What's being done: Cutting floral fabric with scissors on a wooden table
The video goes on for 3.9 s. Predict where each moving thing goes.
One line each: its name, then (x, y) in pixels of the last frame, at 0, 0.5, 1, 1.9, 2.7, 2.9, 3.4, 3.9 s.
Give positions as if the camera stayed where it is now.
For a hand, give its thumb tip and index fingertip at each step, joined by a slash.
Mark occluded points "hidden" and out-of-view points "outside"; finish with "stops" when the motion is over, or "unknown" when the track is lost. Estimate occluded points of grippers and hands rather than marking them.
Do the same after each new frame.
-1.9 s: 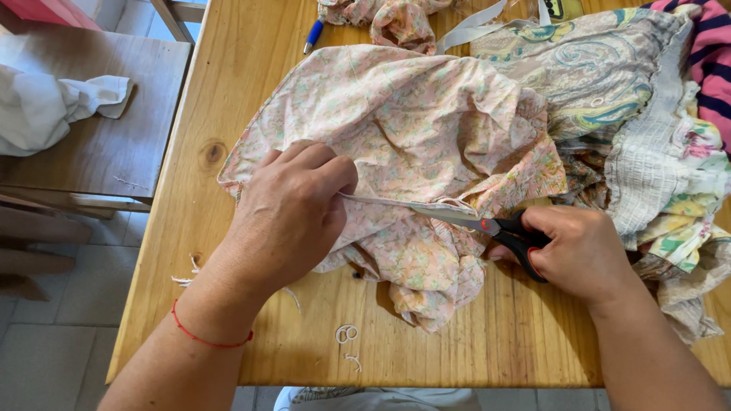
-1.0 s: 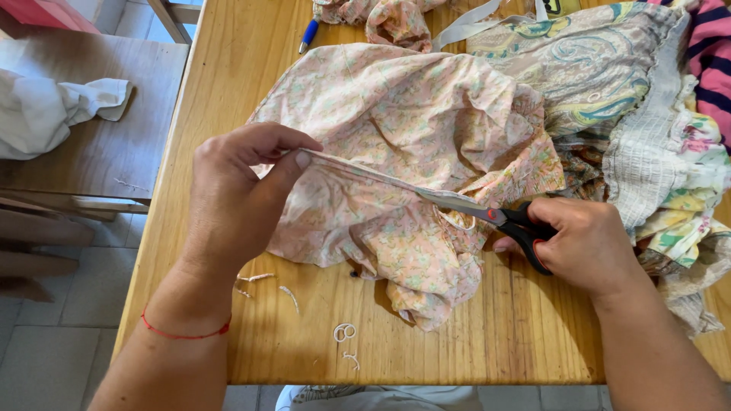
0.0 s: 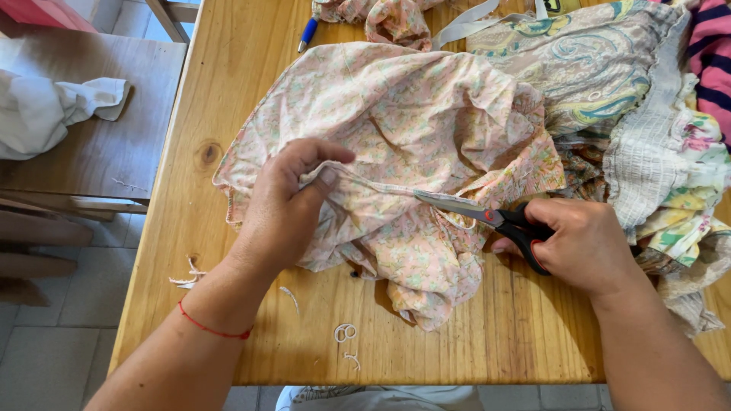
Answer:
left hand: (331, 176)/(350, 160) (348, 175)/(338, 179) (353, 192)/(319, 196) (381, 202)/(386, 187) (386, 204)/(387, 207) (378, 195)/(380, 209) (396, 206)/(378, 214) (397, 213)/(398, 209)

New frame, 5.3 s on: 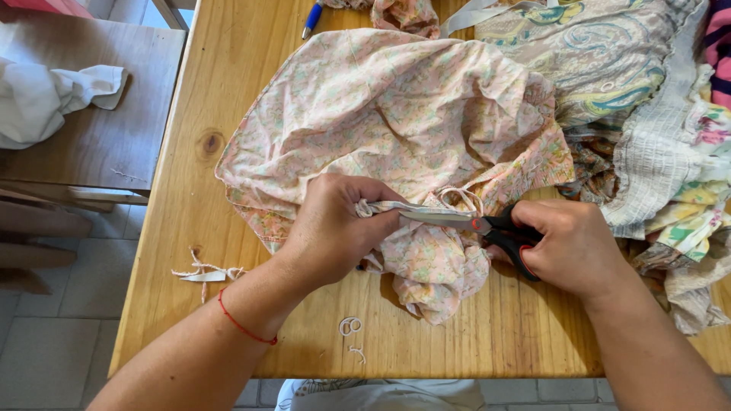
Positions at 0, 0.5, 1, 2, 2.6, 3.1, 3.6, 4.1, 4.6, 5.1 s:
left hand: (397, 217)/(406, 215) (398, 214)/(398, 216) (393, 220)/(403, 221) (388, 201)/(385, 201) (393, 206)/(395, 207) (393, 204)/(394, 204) (397, 208)/(398, 207) (396, 206)/(398, 206) (397, 211)/(399, 207) (390, 201)/(396, 203)
right hand: (492, 246)/(528, 240) (506, 241)/(535, 242) (492, 246)/(529, 240) (498, 240)/(535, 241) (500, 239)/(538, 242) (493, 245)/(531, 242) (494, 246)/(530, 241) (495, 245)/(529, 242) (499, 243)/(531, 241) (513, 237)/(511, 229)

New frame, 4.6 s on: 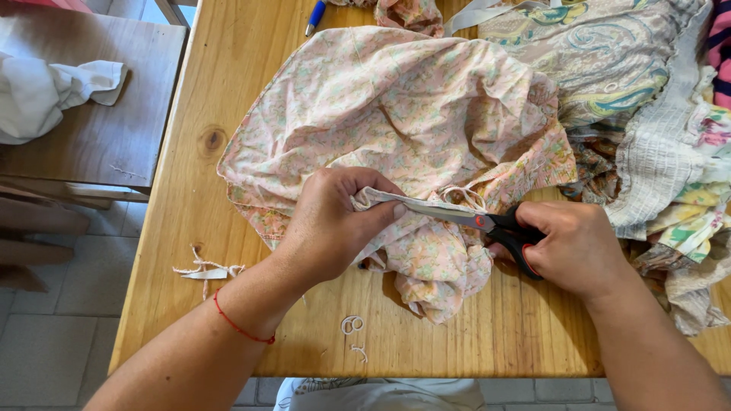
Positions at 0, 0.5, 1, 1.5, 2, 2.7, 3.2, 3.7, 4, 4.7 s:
black-handled scissors: (483, 223) (469, 219) (446, 195) (451, 200) (452, 202) (451, 202) (454, 201) (452, 201) stops
left hand: (401, 210)/(403, 205) (394, 200)/(399, 202) (388, 190)/(389, 182) (387, 196)/(390, 187) (392, 199)/(398, 186) (393, 198)/(398, 196) (382, 195)/(395, 196) (392, 199)/(407, 191) (393, 197)/(395, 211) (390, 203)/(393, 217)
right hand: (501, 243)/(533, 241) (515, 237)/(513, 229) (464, 226)/(487, 208) (469, 229)/(491, 212) (467, 230)/(485, 208) (467, 223)/(496, 210) (463, 224)/(501, 212) (461, 227)/(498, 209) (463, 224)/(498, 209) (467, 222)/(499, 211)

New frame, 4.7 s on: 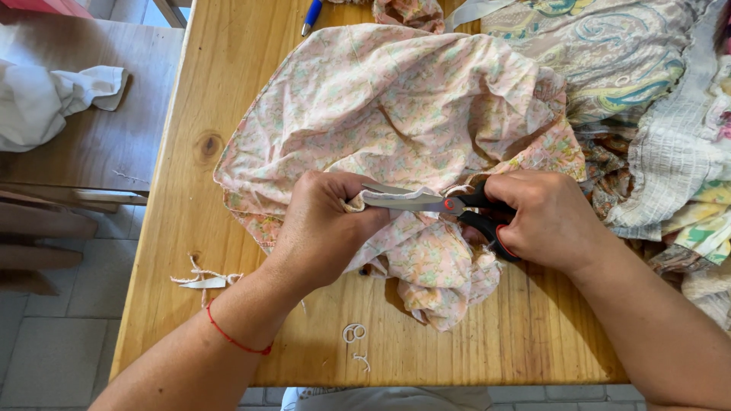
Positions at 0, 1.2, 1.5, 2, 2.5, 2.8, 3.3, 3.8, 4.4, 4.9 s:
black-handled scissors: (452, 207) (460, 201) (461, 202) (459, 204) (460, 204) (455, 207) (463, 199) (465, 196) (461, 203) (459, 203)
left hand: (391, 208)/(393, 223) (365, 201)/(387, 188) (378, 200)/(385, 200) (372, 208)/(393, 199) (380, 204)/(393, 204) (376, 212)/(400, 199) (373, 196)/(385, 183) (393, 194)/(391, 187) (376, 201)/(386, 203) (390, 194)/(390, 195)
right hand: (472, 224)/(505, 213) (471, 223)/(513, 214) (470, 226)/(517, 213) (467, 232)/(503, 212) (469, 228)/(503, 213) (469, 227)/(505, 212) (507, 214)/(508, 211) (469, 225)/(514, 214) (473, 231)/(502, 218) (469, 232)/(501, 216)

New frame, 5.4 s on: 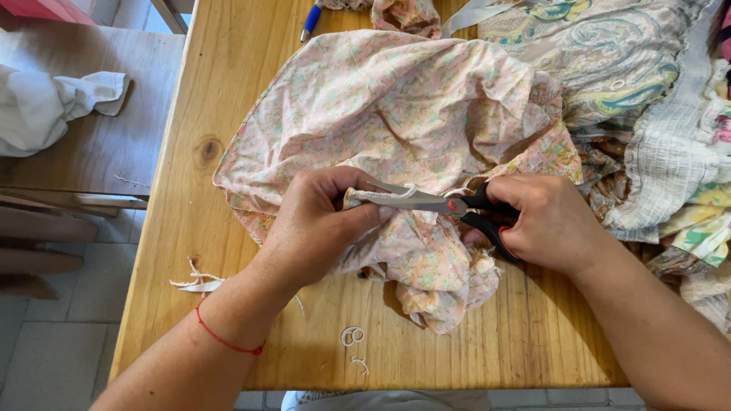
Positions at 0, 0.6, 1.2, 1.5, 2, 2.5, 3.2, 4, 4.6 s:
left hand: (395, 206)/(393, 208) (388, 208)/(398, 203) (387, 213)/(400, 203) (393, 213)/(399, 206) (375, 188)/(357, 197) (366, 177)/(378, 181) (368, 195)/(371, 197) (372, 189)/(367, 195) (369, 184)/(368, 180)
right hand: (467, 235)/(500, 220) (466, 235)/(499, 218) (475, 228)/(505, 220) (472, 230)/(501, 221) (468, 226)/(508, 214) (507, 212)/(500, 206) (504, 214)/(498, 206) (494, 214)/(503, 209) (472, 225)/(487, 207)

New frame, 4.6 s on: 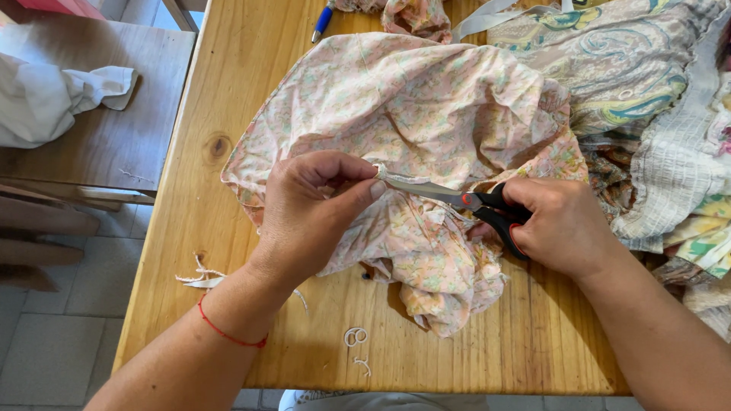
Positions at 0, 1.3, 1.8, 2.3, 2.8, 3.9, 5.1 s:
black-handled scissors: (469, 201) (469, 202) (469, 201) (468, 203) (469, 204) (465, 206) (457, 211)
left hand: (378, 184)/(377, 181) (389, 183)/(389, 177) (377, 184)/(383, 177) (378, 185)/(393, 178) (375, 188)/(386, 193) (385, 190)/(400, 190) (387, 208)/(403, 204)
right hand: (477, 228)/(493, 211) (486, 220)/(509, 217) (497, 214)/(508, 213) (480, 224)/(507, 215) (476, 229)/(516, 221) (476, 229)/(505, 222) (469, 239)/(500, 221)

